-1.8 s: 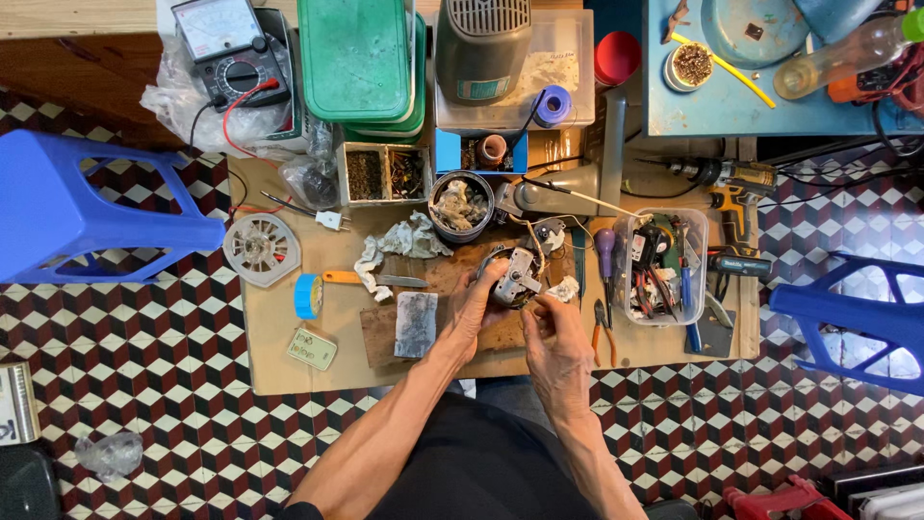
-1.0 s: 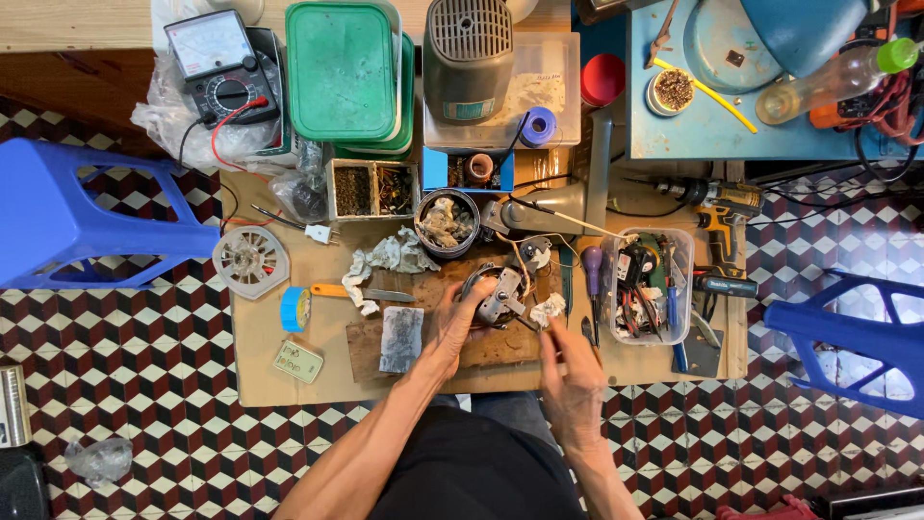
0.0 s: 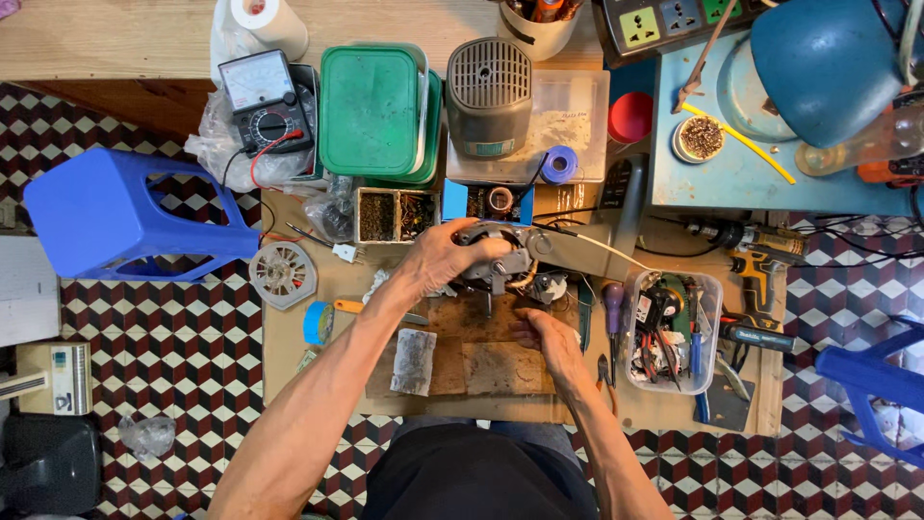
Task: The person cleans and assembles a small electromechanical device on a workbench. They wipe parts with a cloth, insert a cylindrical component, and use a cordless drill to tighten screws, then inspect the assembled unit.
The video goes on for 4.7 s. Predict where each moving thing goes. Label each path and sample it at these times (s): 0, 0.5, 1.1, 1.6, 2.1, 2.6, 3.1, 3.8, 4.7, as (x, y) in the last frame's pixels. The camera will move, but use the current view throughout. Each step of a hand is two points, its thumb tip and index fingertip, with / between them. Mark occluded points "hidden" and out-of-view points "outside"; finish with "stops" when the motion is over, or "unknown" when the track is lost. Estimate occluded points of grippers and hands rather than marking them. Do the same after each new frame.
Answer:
metal fan motor assembly: (495, 256) (473, 248) stops
yellow and black cordless drill: (758, 248) (758, 248) (758, 248) (758, 248) (758, 248) (758, 248) (758, 248) (758, 248) (822, 315)
small crumpled white tissue: (561, 347) (561, 347) (561, 347) (564, 350) (592, 364) hidden hidden hidden (509, 333)
left hand: (500, 252)/(482, 223) (466, 235)/(460, 224) (479, 237)/(452, 218) (474, 255)/(445, 233) (434, 318)/(428, 291) (580, 378)/(593, 357) (565, 346)/(566, 325) (543, 331)/(548, 338) (472, 296)/(428, 266)
right hand: (537, 312)/(518, 313) (485, 300)/(477, 299) (647, 405)/(603, 380) (569, 365)/(588, 340) (610, 362)/(598, 359) (596, 417)/(595, 370) (578, 436)/(561, 386) (781, 329)/(804, 312) (799, 353)/(808, 346)

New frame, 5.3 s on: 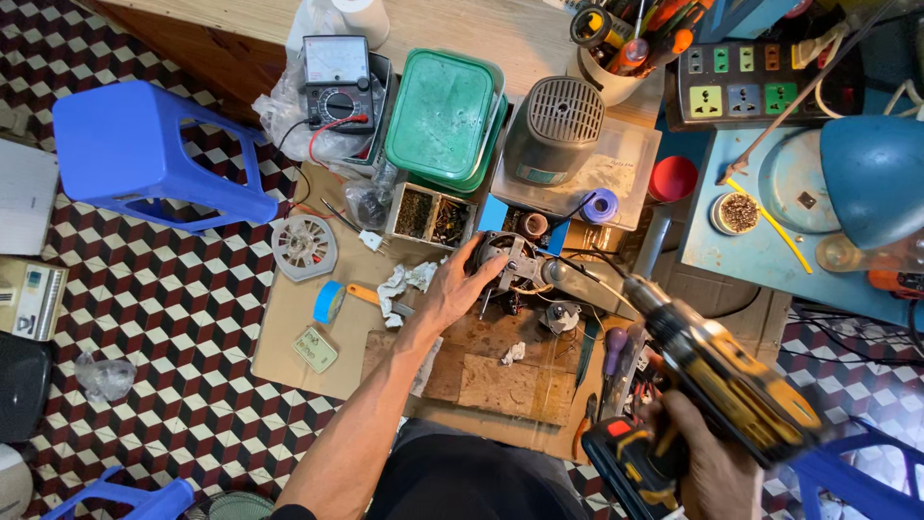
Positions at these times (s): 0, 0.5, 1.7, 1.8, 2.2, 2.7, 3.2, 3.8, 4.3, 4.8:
yellow and black cordless drill: (707, 393) (659, 331) (661, 329) (662, 329) (668, 326) (663, 327) (662, 325) (759, 466) (755, 437) (718, 406)
left hand: (502, 261)/(475, 232) (502, 252)/(482, 221) (500, 250)/(480, 222) (502, 251)/(482, 220) (499, 252)/(482, 221) (496, 255)/(483, 226) (502, 256)/(485, 225) (513, 265)/(501, 231) stops
right hand: (674, 397)/(686, 369) (615, 335)/(618, 321) (616, 338)/(624, 324) (616, 337)/(624, 325) (611, 333)/(618, 326) (608, 337)/(614, 331) (614, 340)/(619, 338) (743, 466)/(743, 442) (771, 446)/(758, 420) (737, 412)/(709, 393)

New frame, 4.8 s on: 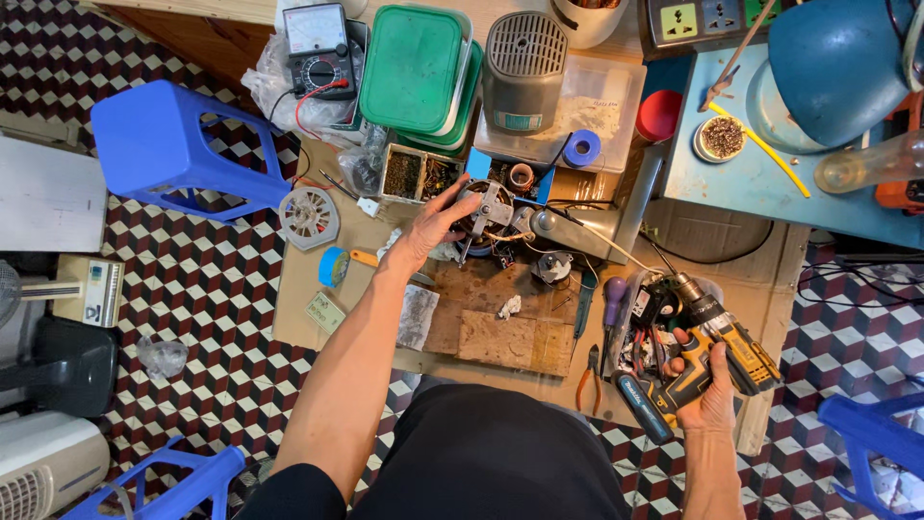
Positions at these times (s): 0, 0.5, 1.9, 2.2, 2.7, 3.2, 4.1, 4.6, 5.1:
metal fan motor assembly: (488, 208) (485, 206) (481, 211) (480, 211) (454, 209) (423, 204) (449, 213) (447, 210) (462, 208)
yellow and black cordless drill: (718, 347) (714, 343) (713, 347) (708, 344) (687, 324) stops
left hand: (473, 200)/(467, 174) (472, 196)/(467, 172) (464, 203)/(461, 176) (464, 202)/(461, 176) (450, 198)/(451, 174) (407, 202)/(407, 180) (443, 254)/(452, 247) (440, 249)/(448, 248) (434, 241)/(449, 242)
right hand: (723, 342)/(697, 327) (720, 336)/(692, 324) (690, 357)/(679, 361) (709, 363)/(747, 370) (445, 246)/(459, 159) (422, 226)/(440, 171) (426, 230)/(442, 166) (423, 226)/(443, 163) (434, 219)/(471, 171)

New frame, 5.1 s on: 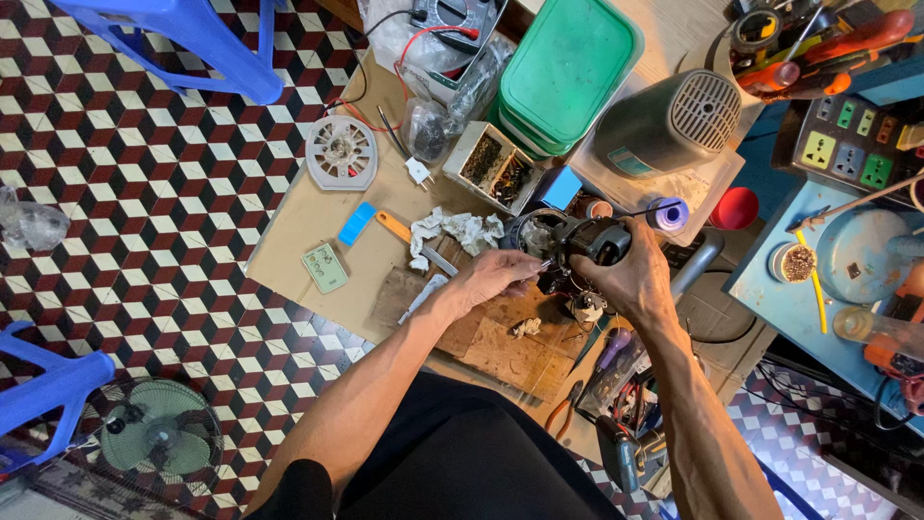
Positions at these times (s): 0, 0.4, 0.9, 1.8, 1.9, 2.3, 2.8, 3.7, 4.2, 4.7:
metal fan motor assembly: (589, 251) (588, 258) (590, 263) (592, 267) (594, 269) (610, 276) (604, 277) (600, 269) (609, 273) (598, 281)
left hand: (536, 267)/(540, 267) (545, 229)/(551, 247) (582, 225)/(578, 245) (589, 230)/(581, 251) (588, 234)/(570, 245) (601, 237)/(594, 260) (602, 242)/(599, 247) (570, 234)/(575, 253) (588, 234)/(601, 249) (583, 258)/(583, 259)
right hand: (575, 261)/(620, 221) (574, 275)/(621, 233) (577, 283)/(617, 239) (581, 293)/(629, 238) (583, 294)/(631, 241) (588, 296)/(640, 244) (585, 302)/(639, 249) (667, 263)/(659, 247) (653, 278)/(646, 270) (646, 276)/(636, 281)

